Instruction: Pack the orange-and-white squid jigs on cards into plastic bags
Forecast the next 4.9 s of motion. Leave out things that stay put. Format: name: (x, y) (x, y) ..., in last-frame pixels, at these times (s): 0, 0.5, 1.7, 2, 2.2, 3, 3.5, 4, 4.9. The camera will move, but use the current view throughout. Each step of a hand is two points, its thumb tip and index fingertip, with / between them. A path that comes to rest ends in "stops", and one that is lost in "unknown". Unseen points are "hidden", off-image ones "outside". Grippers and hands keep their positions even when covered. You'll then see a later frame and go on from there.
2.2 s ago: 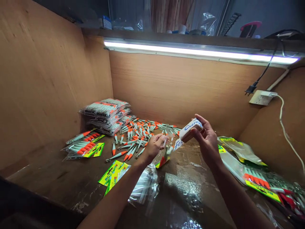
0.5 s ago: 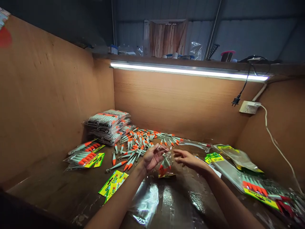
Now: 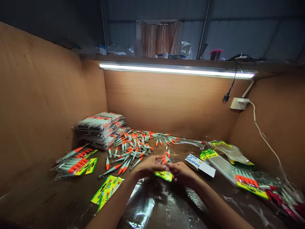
white cardboard sleeve with blue lettering: (200, 165) (196, 161) (156, 162) (159, 167) (159, 168) (155, 166) stops
clear plastic bag with yellow header: (163, 168) (148, 173) (131, 164) stops
orange-and-white squid jig: hidden (173, 166) (183, 155) (171, 177) (168, 175) (159, 173) stops
orange-and-white squid jig: hidden (177, 159) (177, 159) (177, 159) (177, 159) (172, 158) (170, 172) (164, 173) (159, 170)
orange-and-white squid jig: hidden (168, 162) (168, 162) (168, 162) (168, 162) (168, 162) (168, 162) (168, 162) (175, 151)
left hand: (164, 163)/(166, 159) (140, 167)/(142, 154) (155, 182)/(160, 163) (160, 189)/(164, 169) (158, 192)/(162, 169) stops
right hand: (169, 163)/(168, 172) (198, 169)/(196, 155) (186, 158)/(183, 154) (179, 180)/(177, 179) (173, 181)/(172, 182) (178, 159)/(176, 158) (181, 178)/(178, 175) (167, 180)/(167, 182) (181, 155)/(180, 151)

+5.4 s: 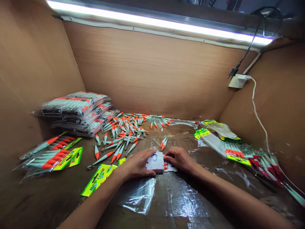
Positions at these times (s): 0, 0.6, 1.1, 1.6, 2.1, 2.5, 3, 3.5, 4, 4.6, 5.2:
white cardboard sleeve with blue lettering: (159, 162) (161, 162) (161, 162) (164, 166) (162, 165) (163, 165) (164, 165) (162, 165) (163, 164) (175, 150) (188, 153)
clear plastic bag with yellow header: (124, 161) (124, 161) (124, 161) (124, 161) (124, 161) (124, 161) (124, 161) (124, 161) (124, 161) (124, 161) (148, 161)
orange-and-white squid jig: (164, 144) (165, 145) (180, 132) (174, 160) (169, 160) (168, 162) (168, 162) (168, 162) (168, 162) hidden hidden
orange-and-white squid jig: (163, 142) (163, 142) (163, 142) (163, 142) (163, 142) (172, 138) (175, 154) (169, 158) (168, 158) hidden hidden
left hand: (155, 176)/(157, 151) (155, 177)/(157, 151) (155, 177)/(158, 150) (158, 181)/(162, 152) (158, 181)/(161, 152) (158, 181)/(162, 153) (158, 180)/(161, 154) (158, 180)/(161, 154) (158, 179)/(161, 154) (172, 164)/(166, 139) (154, 152)/(149, 151)
right hand: (167, 157)/(166, 157) (169, 146)/(165, 147) (181, 137)/(178, 132) (179, 160)/(179, 159) (168, 161)/(166, 162) (178, 139)/(172, 136) (178, 154)/(177, 152) (168, 157)/(166, 157) (168, 156)/(166, 158) (174, 155)/(171, 149) (194, 159)/(185, 149)

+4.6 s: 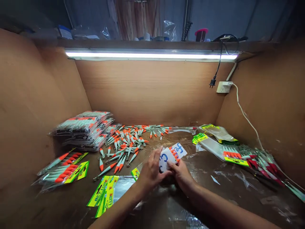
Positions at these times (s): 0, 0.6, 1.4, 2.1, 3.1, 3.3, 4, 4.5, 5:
white cardboard sleeve with blue lettering: (171, 156) (185, 159) (187, 166) (185, 176) (180, 173) stops
clear plastic bag with yellow header: (138, 171) (145, 168) (154, 159) (160, 160) (160, 160) (160, 159) (159, 160) (161, 158) (161, 159)
left hand: (168, 170)/(161, 147) (153, 160)/(149, 160) (154, 152)/(156, 151) (170, 182)/(173, 163) (179, 183)/(176, 156) (179, 182)/(175, 156) (172, 172)/(171, 173) (171, 172)/(171, 171) (175, 174)/(174, 176)
right hand: (169, 161)/(168, 156) (189, 164)/(182, 155) (193, 162)/(180, 155) (187, 171)/(178, 163) (182, 183)/(176, 170) (182, 184)/(177, 176) (189, 187)/(181, 158) (182, 190)/(178, 163) (180, 186)/(178, 159)

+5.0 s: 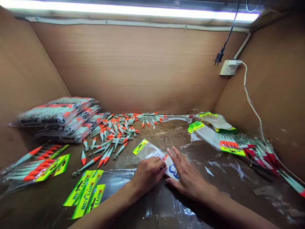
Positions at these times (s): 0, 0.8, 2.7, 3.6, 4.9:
white cardboard sleeve with blue lettering: (171, 167) (171, 164) (133, 133) (137, 147) (173, 131)
clear plastic bag with yellow header: (150, 153) (148, 156) (141, 151) (142, 170) (149, 170)
left hand: (165, 168)/(164, 169) (159, 168)/(161, 153) (134, 137)/(140, 125) (130, 149)/(147, 142) (133, 135)/(151, 132)
right hand: (170, 180)/(169, 152) (175, 177)/(173, 156) (177, 159)/(183, 136) (143, 129)/(140, 126) (153, 149)/(155, 146)

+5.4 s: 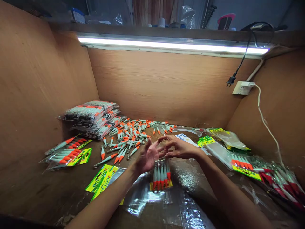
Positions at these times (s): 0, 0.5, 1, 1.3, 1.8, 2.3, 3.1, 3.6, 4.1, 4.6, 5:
clear plastic bag with yellow header: (161, 173) (162, 176) (164, 174) (164, 168) (161, 164) (161, 163) (163, 163) (164, 171) (163, 174) (165, 179) (167, 170)
left hand: (151, 138)/(166, 138) (153, 139)/(167, 141) (153, 139)/(166, 141) (168, 161)/(171, 158) (170, 161)/(167, 159) (169, 159)/(166, 156) (162, 145)/(166, 149) (162, 147)/(165, 149) (164, 149)/(165, 150) (165, 151)/(163, 160) (160, 145)/(164, 147)
right hand: (166, 158)/(166, 155) (164, 157)/(162, 156) (165, 156)/(166, 155) (168, 149)/(169, 148) (167, 148)/(168, 148) (166, 147)/(169, 147) (167, 144)/(167, 145) (168, 147)/(168, 149) (162, 147)/(161, 147) (165, 146)/(164, 146) (200, 124)/(196, 124)

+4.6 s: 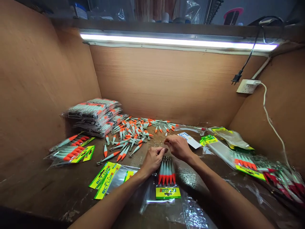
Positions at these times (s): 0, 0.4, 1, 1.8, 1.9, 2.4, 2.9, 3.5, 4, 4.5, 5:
clear plastic bag with yellow header: (167, 177) (170, 168) (172, 175) (172, 183) (173, 182) (174, 183) (174, 186) (175, 183) (171, 175) (177, 170) (226, 146)
left hand: (168, 149)/(166, 158) (163, 143)/(167, 145) (168, 146)/(172, 148) (171, 161)/(170, 163) (171, 161)/(171, 162) (173, 180)/(176, 156) (171, 180)/(178, 168) (168, 185)/(175, 164) (168, 178)/(168, 148) unknown
right hand: (167, 144)/(167, 145) (204, 122)/(199, 123) (181, 156)/(178, 151) (180, 162)/(179, 163) (180, 162)/(179, 163) (183, 165)/(181, 165) (191, 179)/(180, 170) (184, 172)/(185, 173) (175, 165)/(173, 163) (179, 161)/(178, 167) (223, 141)/(226, 147)

